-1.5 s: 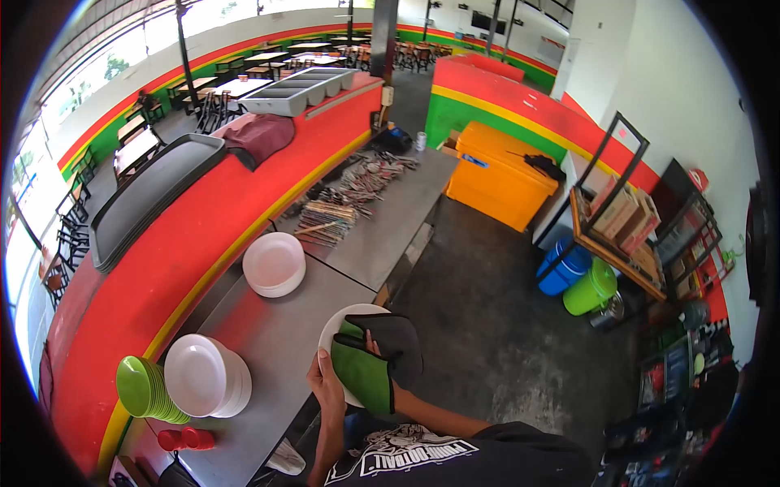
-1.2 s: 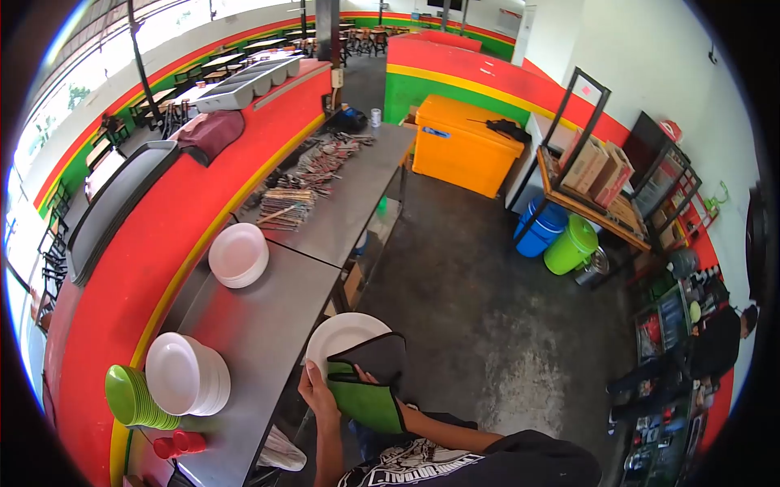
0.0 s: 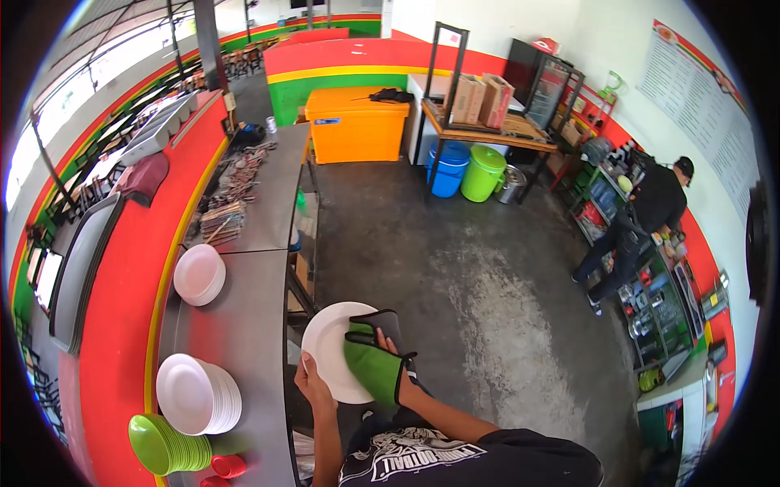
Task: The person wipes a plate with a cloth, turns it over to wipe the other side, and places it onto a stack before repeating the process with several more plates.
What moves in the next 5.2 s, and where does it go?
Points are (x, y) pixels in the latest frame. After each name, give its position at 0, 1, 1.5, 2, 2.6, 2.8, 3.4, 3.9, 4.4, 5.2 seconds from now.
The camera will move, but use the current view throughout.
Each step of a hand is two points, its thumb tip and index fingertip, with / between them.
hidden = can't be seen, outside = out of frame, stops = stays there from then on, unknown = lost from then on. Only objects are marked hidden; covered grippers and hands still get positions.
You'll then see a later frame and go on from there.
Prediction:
white plate: (349, 353) (365, 375) (359, 367) (371, 379) (371, 386) (379, 390) (393, 387) (372, 384) (372, 390) (367, 392)
green and grey cloth: (375, 358) (380, 375) (373, 387) (387, 374) (383, 396) (397, 391) (384, 397) (404, 391) (423, 387) (423, 392)
left hand: (304, 353)/(317, 347) (322, 367)/(340, 371) (307, 360)/(329, 365) (322, 364)/(343, 372) (322, 378)/(344, 380) (330, 380)/(350, 382) (331, 384)/(352, 386) (318, 377)/(340, 374) (320, 375)/(341, 376) (316, 389)/(333, 381)
right hand: (364, 373)/(354, 349) (361, 384)/(357, 357) (359, 415)/(344, 393) (366, 381)/(363, 356) (368, 423)/(354, 404) (379, 411)/(372, 388) (360, 418)/(348, 398) (389, 414)/(376, 394) (402, 395)/(402, 371) (406, 400)/(406, 378)

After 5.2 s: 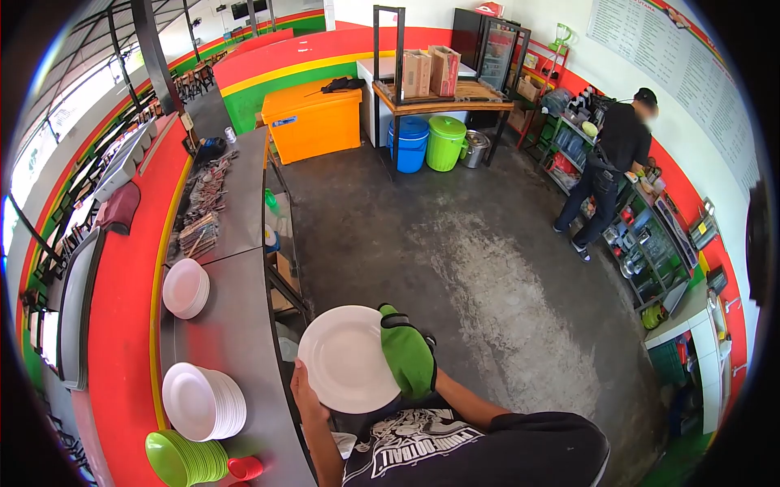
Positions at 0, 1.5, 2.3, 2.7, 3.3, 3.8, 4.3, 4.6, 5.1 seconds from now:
white plate: (350, 359) (314, 344) (332, 373) (339, 368) (336, 344) (359, 347) (344, 271) (364, 251) (356, 212)
green and grey cloth: (407, 352) (371, 347) (383, 347) (372, 336) (387, 328) (378, 315) (391, 271) (403, 245) (397, 209)
left hand: (297, 360)/(314, 352) (263, 357)/(274, 345) (294, 363)/(297, 364) (298, 359)/(299, 363) (289, 344)/(293, 340) (329, 335)/(327, 344) (311, 280)/(314, 279) (327, 233)/(332, 240) (327, 212)/(328, 221)
right hand: (391, 363)/(388, 341) (360, 365)/(354, 347) (373, 357)/(365, 346) (369, 348)/(361, 337) (381, 344)/(374, 334) (371, 322)/(363, 314) (381, 285)/(377, 277) (393, 251)/(390, 244) (390, 215)/(388, 207)

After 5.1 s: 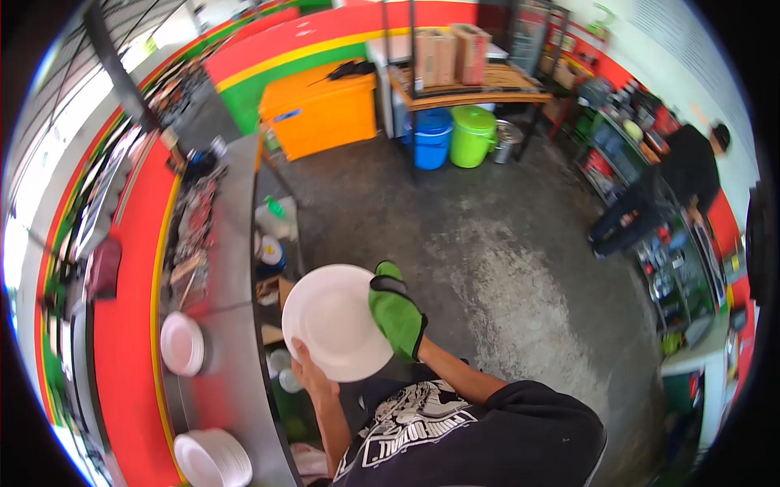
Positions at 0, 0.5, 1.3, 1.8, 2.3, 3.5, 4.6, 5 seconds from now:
white plate: (339, 323) (268, 354) (217, 328) (224, 334) (223, 317) (203, 321) (202, 353) (193, 352)
green and grey cloth: (395, 312) (248, 307) (193, 296) (187, 313) (190, 296) (193, 280) (203, 320) (207, 331)
left hand: (297, 339)/(305, 332) (215, 370)/(223, 363) (171, 345)/(183, 351) (184, 338)/(201, 337) (181, 321)/(200, 322) (172, 323)/(195, 326) (189, 368)/(190, 376) (186, 365)/(187, 372)
right hand: (386, 322)/(383, 307) (240, 287)/(225, 295) (190, 306)/(192, 308) (194, 324)/(184, 327) (202, 308)/(194, 308) (186, 295)/(179, 293) (187, 319)/(189, 322) (192, 328)/(194, 332)

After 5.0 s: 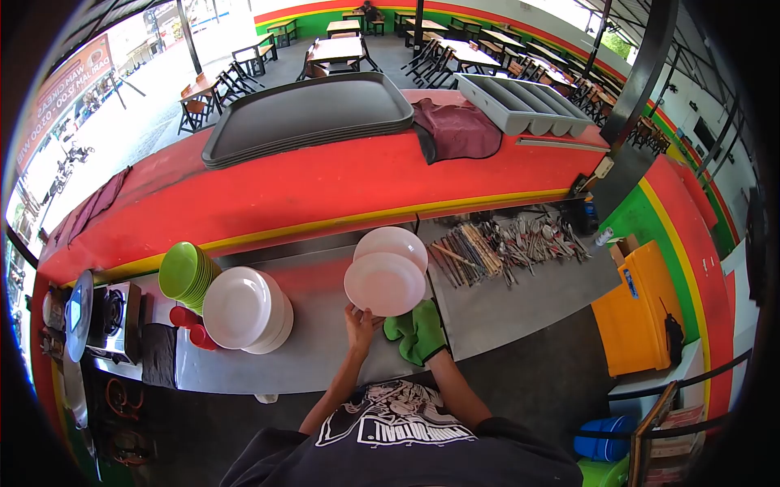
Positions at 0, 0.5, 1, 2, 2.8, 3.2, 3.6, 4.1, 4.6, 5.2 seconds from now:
white plate: (384, 284) (389, 258) stops
white plate: (236, 307) (236, 307) (236, 307) (235, 309) (332, 320) (389, 331) (367, 340) (362, 339) (339, 333) (348, 353)
green and grey cloth: (417, 331) (390, 339) (314, 335) (276, 335) (395, 334) (389, 357) (391, 340) (368, 343) (360, 357) (370, 330)
left hand: (368, 308)/(358, 301) (332, 313)/(328, 305) (216, 342)/(215, 344) (221, 337)/(198, 326) (278, 328)/(289, 314) (339, 323)/(355, 317) (321, 330)/(335, 325) (309, 329)/(327, 326) (287, 329)/(302, 320) (295, 338)/(309, 328)
right hand: (417, 307)/(413, 310) (395, 316)/(385, 315) (315, 306)/(305, 312) (253, 300)/(246, 304) (380, 329)/(381, 319) (367, 370)/(372, 356) (372, 348)/(378, 325) (346, 358)/(346, 338) (341, 377)/(337, 359) (356, 331)/(363, 311)

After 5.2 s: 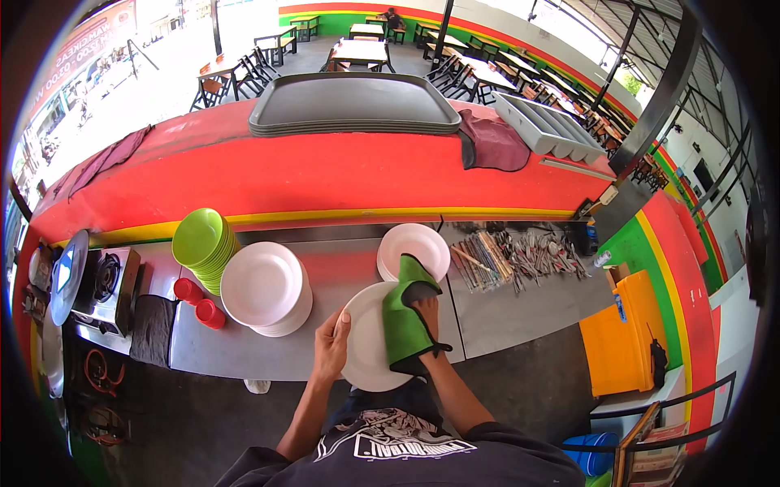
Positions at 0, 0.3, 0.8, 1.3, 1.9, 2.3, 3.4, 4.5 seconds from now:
white plate: (384, 336) (376, 317) (387, 355) (381, 311) (387, 357) (383, 333) (381, 332) (384, 351)
green and grey cloth: (411, 314) (423, 334) (424, 330) (425, 338) (429, 341) (435, 330) (435, 333) (432, 349)
left hand: (346, 313)/(356, 305) (327, 303)/(337, 290) (382, 322)/(389, 315) (327, 304)/(337, 291) (382, 336)/(383, 327) (358, 316)/(356, 311) (355, 315)/(355, 313) (366, 334)/(366, 326)
right hand: (397, 314)/(405, 295) (421, 316)/(416, 308) (410, 328)/(409, 320) (427, 315)/(425, 308) (411, 340)/(415, 335) (424, 324)/(420, 320) (423, 324)/(425, 320) (420, 346)/(420, 340)

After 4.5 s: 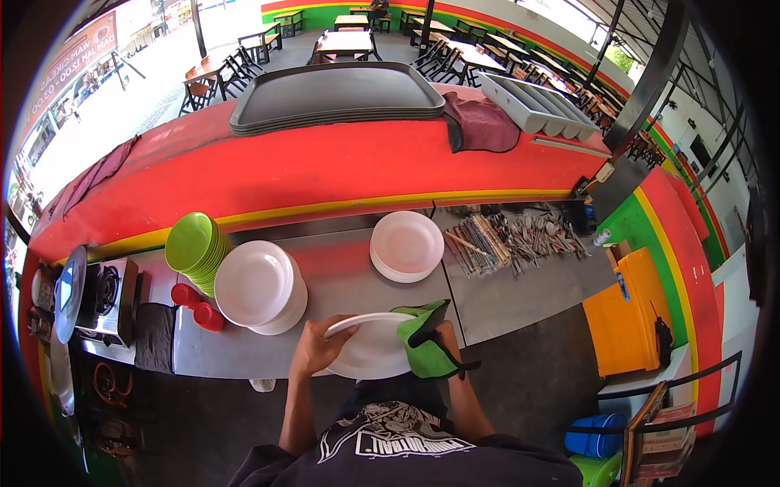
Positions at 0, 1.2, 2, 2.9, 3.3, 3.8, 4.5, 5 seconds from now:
white plate: (377, 345) (405, 320) (380, 318) (374, 329) (364, 318) (359, 305) (367, 316) (409, 324)
green and grey cloth: (427, 340) (455, 332) (424, 316) (388, 330) (386, 313) (401, 315) (393, 306) (421, 313)
left hand: (355, 328)/(355, 320) (330, 323)/(355, 332) (316, 308)/(325, 339) (320, 309)/(335, 339) (304, 311)/(330, 332) (288, 303)/(320, 320) (308, 308)/(340, 328) (336, 319)/(357, 347)
right hand: (414, 337)/(414, 331) (446, 308)/(453, 298) (425, 308)/(417, 296) (360, 341)/(369, 319) (376, 326)/(380, 300) (382, 328)/(388, 310) (377, 325)/(379, 299) (447, 300)/(421, 297)

